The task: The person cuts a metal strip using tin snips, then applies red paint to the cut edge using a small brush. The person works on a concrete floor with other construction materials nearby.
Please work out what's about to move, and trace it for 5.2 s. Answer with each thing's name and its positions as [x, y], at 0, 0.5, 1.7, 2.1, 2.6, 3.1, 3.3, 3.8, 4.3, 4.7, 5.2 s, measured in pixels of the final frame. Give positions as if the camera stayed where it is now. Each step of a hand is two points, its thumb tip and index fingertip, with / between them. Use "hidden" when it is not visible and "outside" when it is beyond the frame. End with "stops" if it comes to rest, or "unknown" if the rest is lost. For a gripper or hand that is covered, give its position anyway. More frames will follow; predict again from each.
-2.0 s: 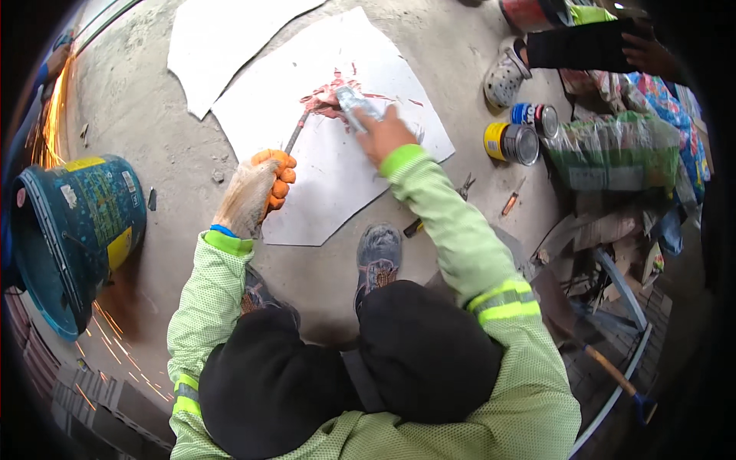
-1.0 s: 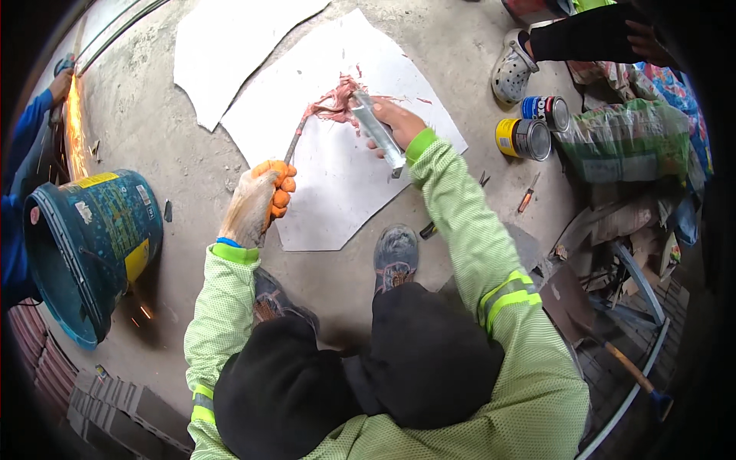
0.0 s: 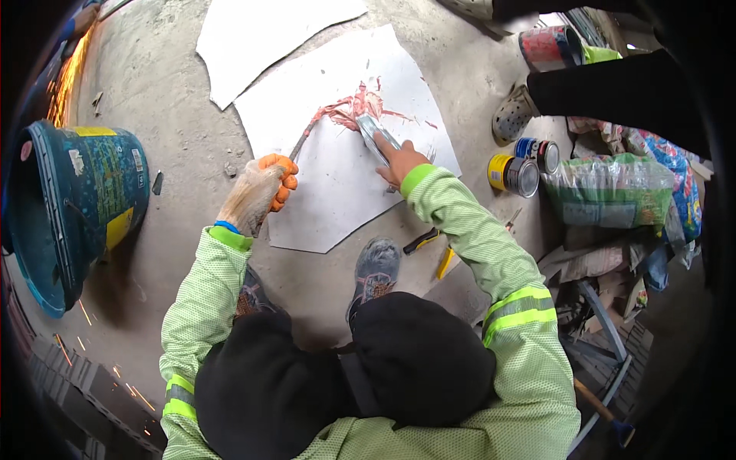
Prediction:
short silver metal channel: [377, 140] [397, 122] [360, 102] [361, 111] [349, 116] [331, 112] [373, 118] [384, 119] [395, 120] [383, 138] [396, 153]
short rebar rod with pink tip: [293, 153] [293, 160] [281, 153] [272, 158] [285, 161] [262, 152] [266, 147] [270, 133] stops
left hand: [288, 167]/[295, 173] [292, 167]/[298, 175] [275, 156]/[286, 166] [268, 157]/[279, 166] [287, 164]/[287, 177] [257, 162]/[256, 164] [266, 157]/[259, 149] [266, 147]/[262, 136] stops
right hand: [383, 164]/[382, 136] [391, 121]/[389, 101] [382, 112]/[358, 98] [389, 124]/[362, 106] [386, 119]/[350, 116] [360, 124]/[342, 111] [386, 131]/[379, 118] [381, 118]/[376, 110] [397, 135]/[390, 115] [389, 153]/[388, 132] [407, 131]/[382, 127]

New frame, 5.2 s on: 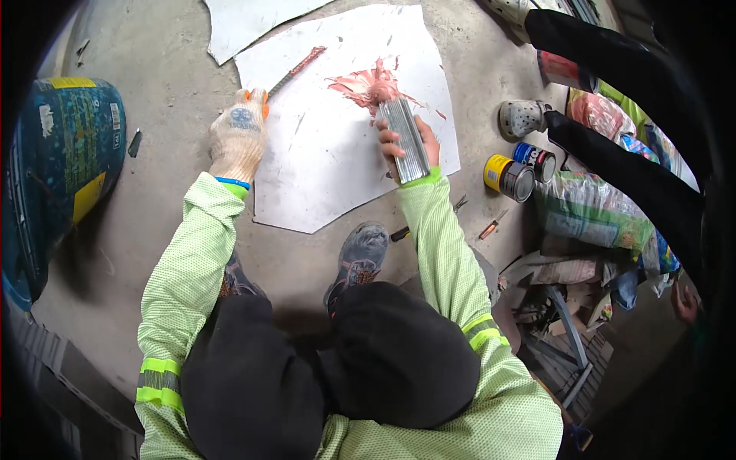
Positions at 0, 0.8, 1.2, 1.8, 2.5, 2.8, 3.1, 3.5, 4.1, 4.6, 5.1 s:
short silver metal channel: [403, 137] [390, 140] [398, 121] [398, 100] [384, 127] [401, 113] [410, 71] [429, 118] [438, 108] [442, 91] [440, 91]
right hand: [418, 117]/[392, 108] [407, 128]/[383, 118] [395, 134]/[403, 111] [395, 120]/[398, 101] [391, 137]/[394, 121] [401, 117]/[403, 105] [416, 86]/[409, 82] [413, 106]/[412, 112] [419, 91]/[419, 109] [423, 80]/[424, 96] [420, 76]/[419, 94]

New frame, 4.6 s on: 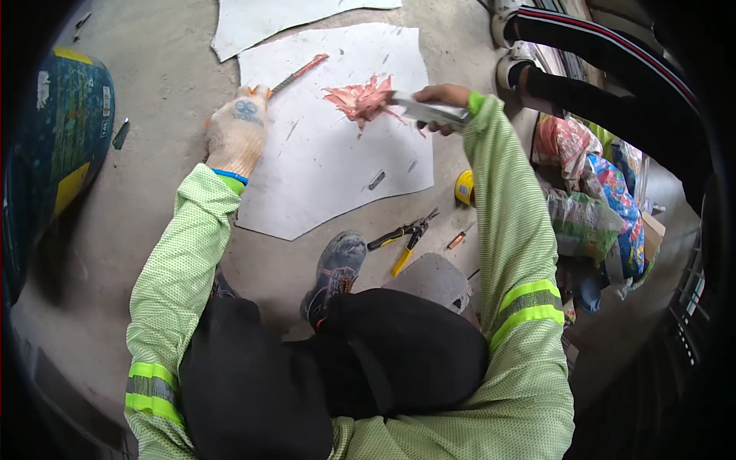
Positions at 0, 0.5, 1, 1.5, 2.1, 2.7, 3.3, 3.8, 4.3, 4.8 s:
short silver metal channel: [428, 110] [427, 110] [427, 112] [389, 122] [400, 171] [358, 108] [376, 144] [330, 93] [354, 94] [396, 125]
short rebar rod with pink tip: [270, 94] [270, 93] [271, 93] [268, 94] [263, 93] [252, 93] [257, 92] [266, 93] [273, 88] [273, 89]
right hand: [412, 99]/[410, 113] [411, 95]/[406, 111] [409, 95]/[404, 113] [405, 154]/[393, 119] [412, 160]/[389, 153] [351, 128]/[358, 104] [381, 172]/[384, 141] [356, 116]/[355, 99] [372, 118]/[377, 102] [394, 144]/[392, 119]

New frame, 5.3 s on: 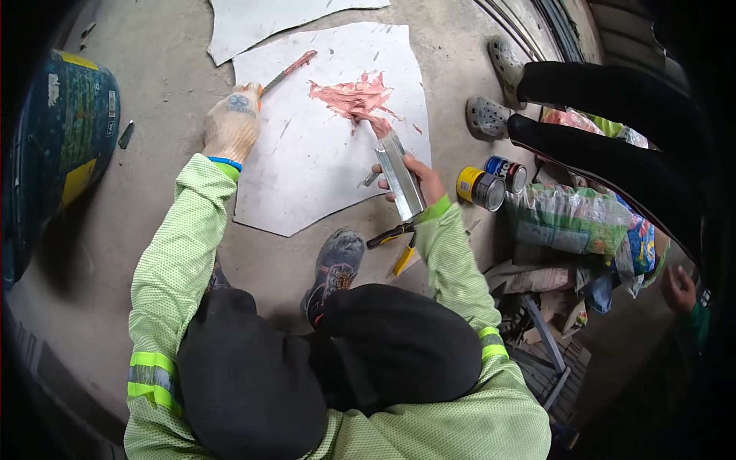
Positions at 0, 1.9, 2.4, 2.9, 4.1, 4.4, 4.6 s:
short silver metal channel: [398, 172] [414, 119] [378, 107] [410, 123] [412, 127] [419, 110] [408, 128]
right hand: [402, 160]/[385, 148] [391, 97]/[394, 109] [372, 124]/[382, 110] [386, 105]/[387, 107] [383, 105]/[387, 122] [386, 92]/[392, 108] [376, 105]/[382, 120]

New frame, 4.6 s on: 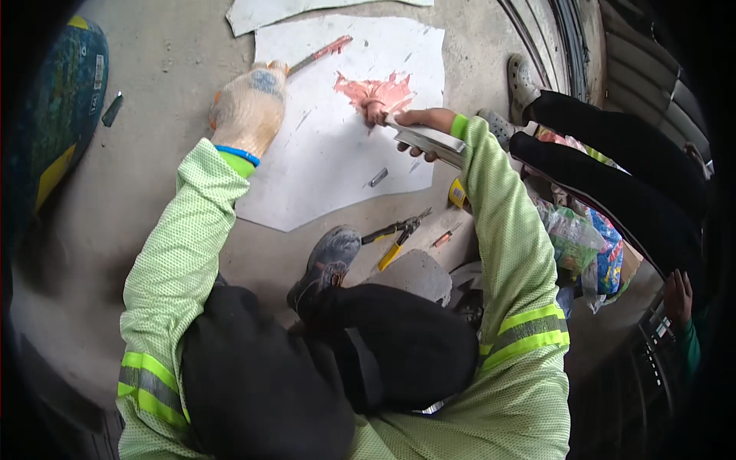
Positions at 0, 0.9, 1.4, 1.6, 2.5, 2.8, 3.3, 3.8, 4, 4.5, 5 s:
short silver metal channel: [427, 139] [426, 109] [408, 133] [416, 180] [378, 150] [379, 132] [358, 170] [375, 106] [368, 138] [355, 149] [362, 148]
short rebar rod with pink tip: [287, 72] [293, 70] [289, 74] [285, 73] [278, 76] [274, 72] [273, 74] [275, 74] [273, 74] [273, 72] [274, 86]
left hand: [269, 82]/[269, 73] [270, 89]/[274, 74] [272, 88]/[271, 77] [268, 86]/[269, 76] [265, 86]/[265, 78] [263, 83]/[262, 73] [259, 83]/[258, 71] [264, 82]/[261, 69] [260, 82]/[259, 70] [260, 80]/[259, 69] [271, 96]/[271, 99]
right hand: [401, 111]/[400, 124] [394, 85]/[395, 98] [404, 143]/[408, 127] [422, 153]/[401, 152] [375, 176]/[387, 143] [375, 161]/[383, 133] [378, 170]/[360, 143] [357, 137]/[373, 112] [357, 166]/[371, 137] [375, 137]/[353, 126] [355, 173]/[367, 146]

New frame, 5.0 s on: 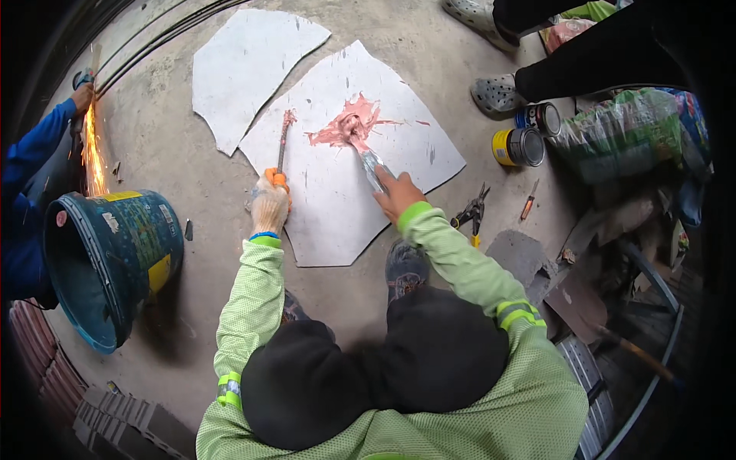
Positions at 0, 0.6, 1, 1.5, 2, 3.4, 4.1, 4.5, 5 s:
short silver metal channel: [374, 170] [358, 158] [361, 139] [362, 136] [379, 198] [366, 193] [398, 182] [397, 174] [358, 122]
smaller white sheet offcut: [248, 69] [248, 69] [248, 69] [248, 69] [248, 65] [252, 64] [236, 68] [236, 74] [223, 74]
left hand: [281, 177]/[285, 178] [280, 179]/[277, 182] [284, 181]/[268, 177] [258, 82]/[237, 97] [234, 147]/[229, 162] [238, 136]/[234, 152] [240, 133]/[239, 144] [237, 137]/[233, 142] [256, 116]/[252, 132]
right hand: [379, 193]/[379, 166] [356, 153]/[352, 145] [370, 167]/[365, 138] [367, 170]/[369, 135] [390, 184]/[365, 180] [378, 162]/[352, 177] [393, 148]/[374, 164] [397, 141]/[375, 160] [361, 133]/[361, 124]

